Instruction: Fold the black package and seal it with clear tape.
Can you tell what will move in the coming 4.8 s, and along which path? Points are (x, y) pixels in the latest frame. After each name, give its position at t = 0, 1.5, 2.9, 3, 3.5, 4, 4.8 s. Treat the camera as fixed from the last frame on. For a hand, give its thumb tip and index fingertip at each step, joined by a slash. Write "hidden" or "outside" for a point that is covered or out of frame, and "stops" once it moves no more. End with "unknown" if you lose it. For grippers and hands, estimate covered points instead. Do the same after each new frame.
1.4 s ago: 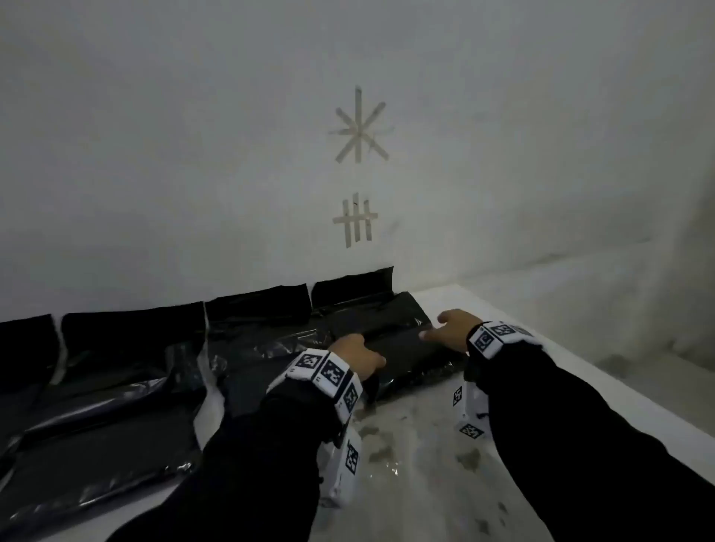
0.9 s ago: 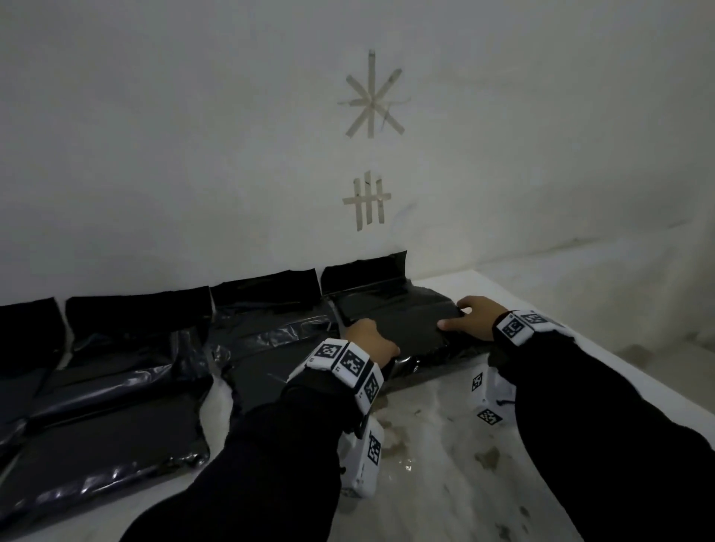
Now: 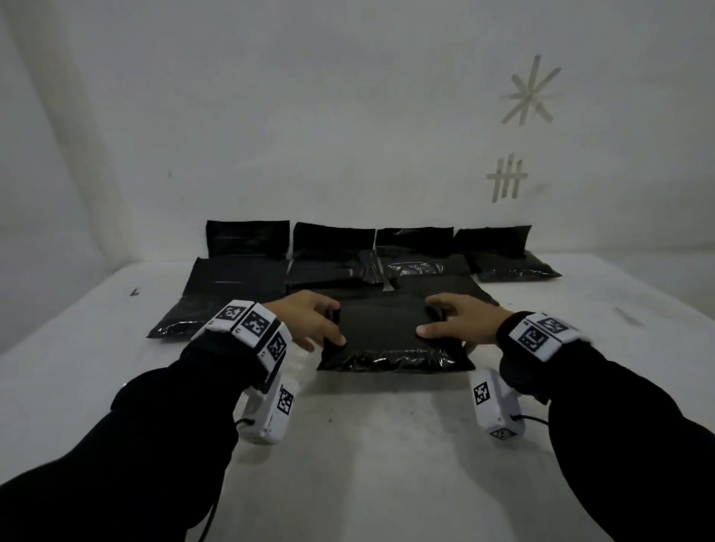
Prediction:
black plastic package: (391, 333) (380, 359) (380, 355) (381, 355) (378, 354) (379, 357) (382, 363)
left hand: (341, 341)/(340, 306) (327, 293)/(317, 303) (321, 282)/(322, 287) (322, 282)/(323, 286) (320, 293)/(330, 300) (319, 297)/(329, 305) (319, 306)/(324, 312)
right hand: (417, 329)/(423, 300) (430, 299)/(438, 303) (435, 290)/(440, 298) (435, 292)/(440, 299) (434, 292)/(432, 299) (433, 304)/(433, 312) (432, 314)/(433, 313)

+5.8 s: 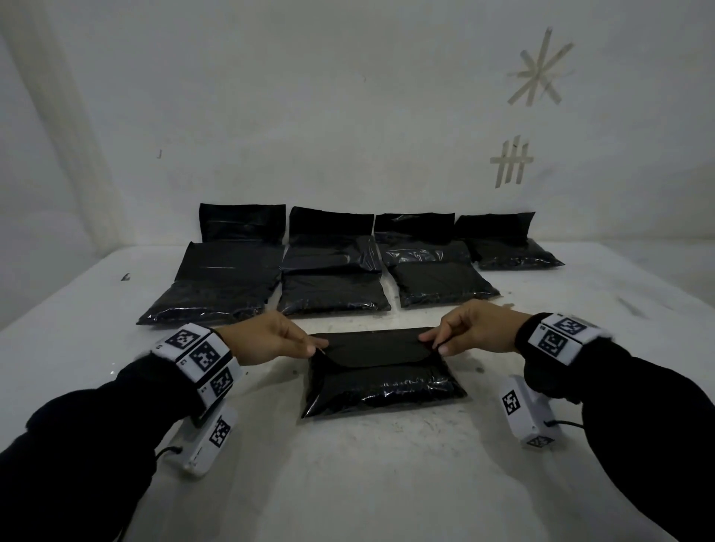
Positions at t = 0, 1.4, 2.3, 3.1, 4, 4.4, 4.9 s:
black plastic package: (380, 373) (378, 362) (384, 363) (379, 365) (383, 358) (383, 357) (394, 352)
left hand: (326, 359)/(323, 367) (320, 367)/(330, 349) (343, 378)/(364, 348) (335, 387)/(372, 348) (346, 374)/(382, 346) (373, 375)/(396, 350) (379, 364)/(403, 346)
right hand: (443, 355)/(439, 351) (436, 363)/(431, 354) (425, 377)/(420, 356) (412, 383)/(388, 355) (416, 372)/(386, 350) (420, 365)/(393, 345) (513, 331)/(498, 325)

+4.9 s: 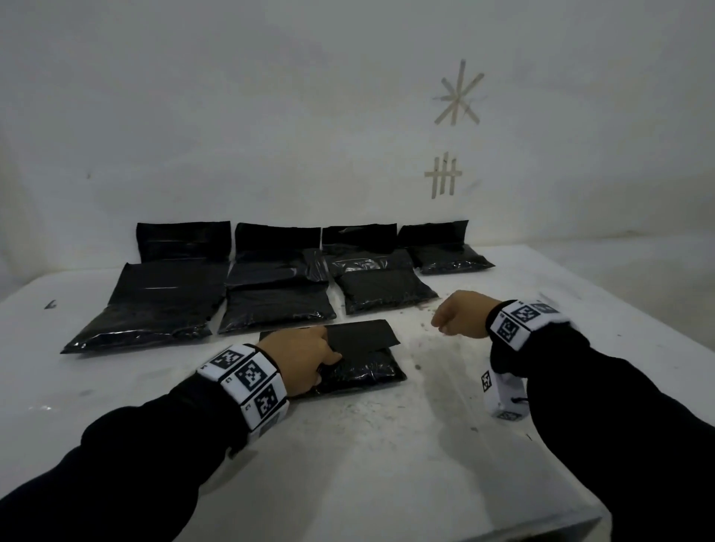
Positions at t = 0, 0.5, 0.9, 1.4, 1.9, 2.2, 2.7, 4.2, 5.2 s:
strip of clear tape: hidden hidden hidden (449, 372) (449, 354) (401, 330) (357, 323) (330, 357) (330, 363)
left hand: (321, 370)/(346, 351) (321, 369)/(344, 351) (326, 368)/(347, 350) (321, 370)/(351, 340) (316, 374)/(347, 352) (349, 341)/(333, 352) (343, 351)/(334, 361) (279, 356)/(272, 369) (282, 368)/(271, 377)
right hand: (445, 328)/(433, 324) (431, 358)/(412, 344) (432, 354)/(425, 353) (436, 334)/(428, 336) (426, 312)/(420, 316) (391, 276)/(388, 279) (388, 260)/(386, 264) (382, 352)/(389, 347) (384, 354)/(389, 351)

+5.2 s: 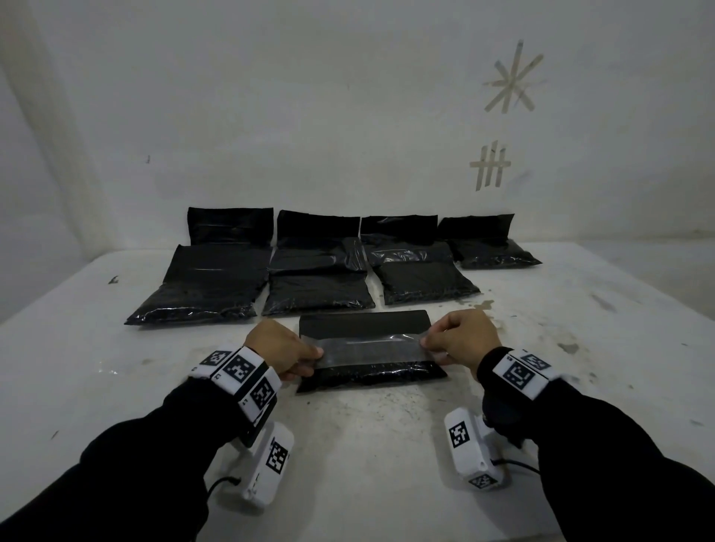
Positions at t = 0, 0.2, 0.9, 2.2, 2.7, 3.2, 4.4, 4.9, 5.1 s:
left hand: (323, 352)/(313, 360) (324, 354)/(313, 363) (326, 353)/(303, 364) (326, 360)/(308, 362) (324, 365)/(311, 360) (330, 363)/(315, 361) (381, 379)/(348, 321) (390, 394)/(363, 328) (390, 394)/(361, 325)
right hand: (425, 346)/(431, 344) (424, 347)/(430, 344) (419, 345)/(440, 323) (417, 344)/(432, 348) (447, 361)/(443, 355) (417, 351)/(424, 351) (375, 376)/(390, 321) (377, 380)/(377, 327) (376, 383)/(371, 318)

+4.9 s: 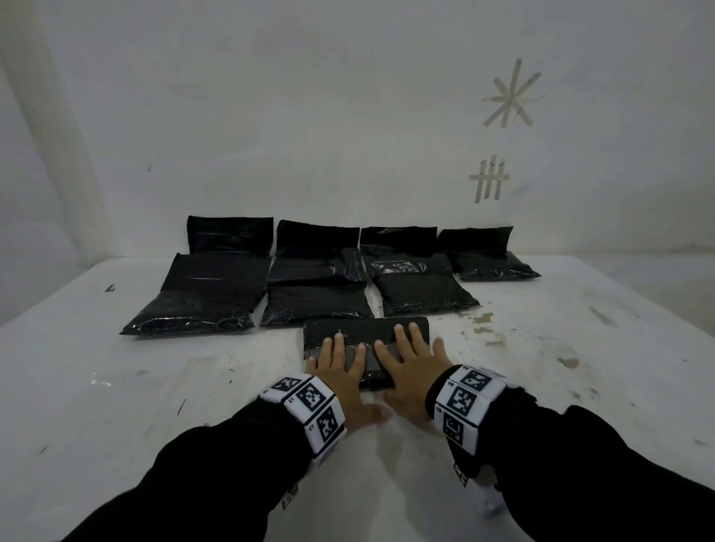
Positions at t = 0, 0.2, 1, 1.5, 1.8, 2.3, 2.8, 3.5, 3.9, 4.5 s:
left hand: (389, 409)/(362, 341) (389, 409)/(360, 337) (388, 410)/(356, 337) (385, 412)/(347, 338) (384, 415)/(346, 337) (377, 410)/(341, 338) (370, 404)/(331, 339) (347, 389)/(329, 336) (327, 380)/(324, 338) (318, 376)/(316, 348)
right hand: (376, 394)/(376, 340) (375, 397)/(370, 331) (368, 400)/(371, 336) (379, 394)/(375, 338) (384, 385)/(382, 335) (385, 392)/(386, 336) (393, 385)/(401, 338) (405, 379)/(404, 332) (411, 373)/(412, 332) (421, 376)/(426, 335)

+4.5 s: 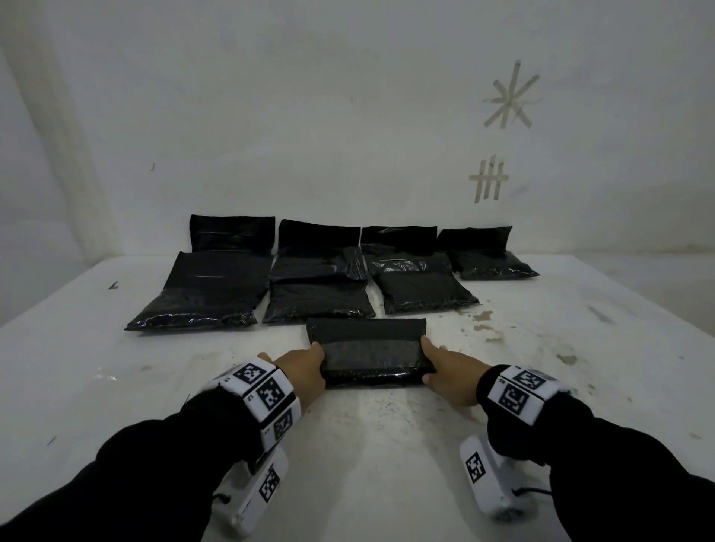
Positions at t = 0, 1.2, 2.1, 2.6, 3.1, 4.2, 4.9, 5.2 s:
left hand: (320, 371)/(318, 344) (331, 386)/(315, 339) (350, 387)/(326, 332) (362, 404)/(352, 336) (379, 404)/(365, 337) (391, 428)/(359, 339) (382, 412)/(349, 335) (375, 410)/(347, 339)
right hand: (422, 371)/(427, 331) (427, 373)/(422, 329) (391, 392)/(395, 330) (380, 390)/(378, 337) (369, 395)/(369, 337) (370, 392)/(370, 339) (396, 375)/(387, 333) (406, 373)/(392, 334)

